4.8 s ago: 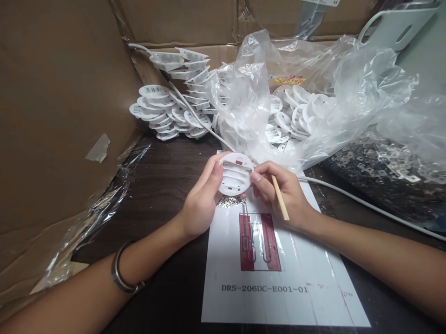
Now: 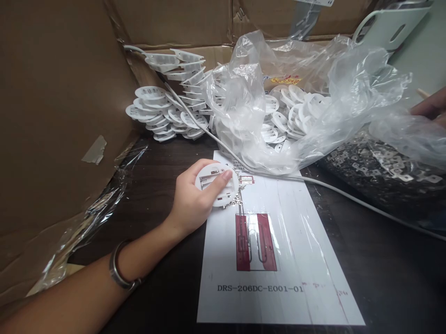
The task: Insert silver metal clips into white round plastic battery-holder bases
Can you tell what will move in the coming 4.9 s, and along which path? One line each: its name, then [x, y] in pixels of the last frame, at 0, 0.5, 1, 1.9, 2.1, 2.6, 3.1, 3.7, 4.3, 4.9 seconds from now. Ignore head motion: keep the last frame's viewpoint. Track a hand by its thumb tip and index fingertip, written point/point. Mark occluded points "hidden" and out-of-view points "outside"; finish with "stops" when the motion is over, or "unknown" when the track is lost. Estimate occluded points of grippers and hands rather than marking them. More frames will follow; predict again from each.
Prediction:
white round plastic battery-holder base: [217, 185] [217, 185] [216, 184] [229, 202] [225, 195] [226, 196] [225, 193] [229, 181] [233, 178] [232, 179]
thin wooden stick: hidden hidden [339, 166] [276, 180] [280, 182] [272, 179] [279, 183] [276, 170] stops
small silver metal clip: hidden hidden [287, 192] [247, 173] [246, 170] [245, 171] [243, 173] [243, 167] [248, 170] [245, 174]
left hand: [230, 173]/[225, 175] [230, 173]/[226, 175] [227, 171]/[224, 175] [242, 196]/[247, 179] [238, 188]/[241, 171] [238, 189]/[242, 172] [236, 185]/[239, 175] [236, 180]/[236, 165] [237, 188]/[237, 161] [237, 187]/[237, 161]

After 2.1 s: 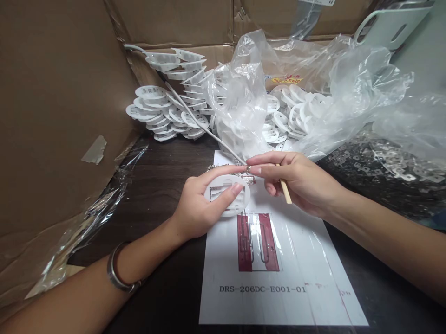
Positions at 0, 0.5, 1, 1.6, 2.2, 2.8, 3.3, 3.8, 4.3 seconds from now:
white round plastic battery-holder base: [227, 195] [228, 196] [227, 193] [231, 180] [235, 178] [234, 178] [230, 181] [226, 182] [227, 184]
thin wooden stick: [283, 182] [275, 178] [282, 183] [279, 169] [281, 165] [279, 166] [269, 182] stops
small silver metal clip: [248, 170] [247, 170] [245, 173] [245, 167] [250, 169] [247, 173] [242, 179] stops
left hand: [240, 187]/[243, 171] [241, 189]/[244, 172] [238, 185]/[241, 175] [239, 179]/[238, 164] [239, 188]/[239, 160] [239, 187]/[239, 160] [233, 179]/[237, 167] [239, 181]/[235, 167] [238, 180]/[237, 168]
right hand: [249, 171]/[245, 167] [246, 167]/[249, 173] [247, 174]/[249, 179] [248, 169]/[249, 171] [256, 174]/[259, 178] [250, 175]/[254, 178] [241, 188]/[248, 183] [242, 189]/[243, 184] [241, 191]/[244, 185]

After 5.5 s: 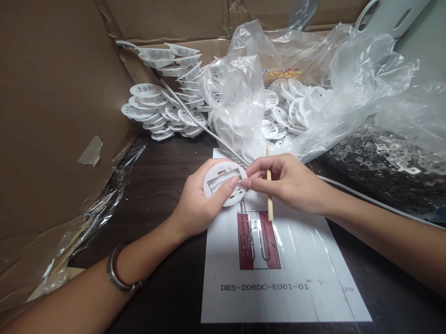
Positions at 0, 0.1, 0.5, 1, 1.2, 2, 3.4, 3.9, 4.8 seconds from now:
thin wooden stick: [269, 183] [270, 185] [268, 185] [262, 170] [307, 177] [284, 172] [283, 175] [282, 174] [280, 172]
small silver metal clip: [240, 180] [239, 181] [240, 179] [231, 172] [228, 169] [232, 171] stops
left hand: [239, 180]/[237, 169] [242, 183]/[238, 173] [239, 183]/[237, 175] [229, 172]/[229, 169] [226, 169]/[225, 169] [231, 174]/[231, 166] [230, 174]/[230, 165] [231, 176]/[231, 167] [230, 177]/[234, 172]
right hand: [240, 187]/[242, 186] [240, 191]/[243, 189] [238, 184]/[242, 188] [252, 192]/[248, 153] [277, 169]/[257, 181] [251, 171]/[243, 174] [249, 173]/[237, 171] [251, 170]/[239, 171] [247, 173]/[236, 174]

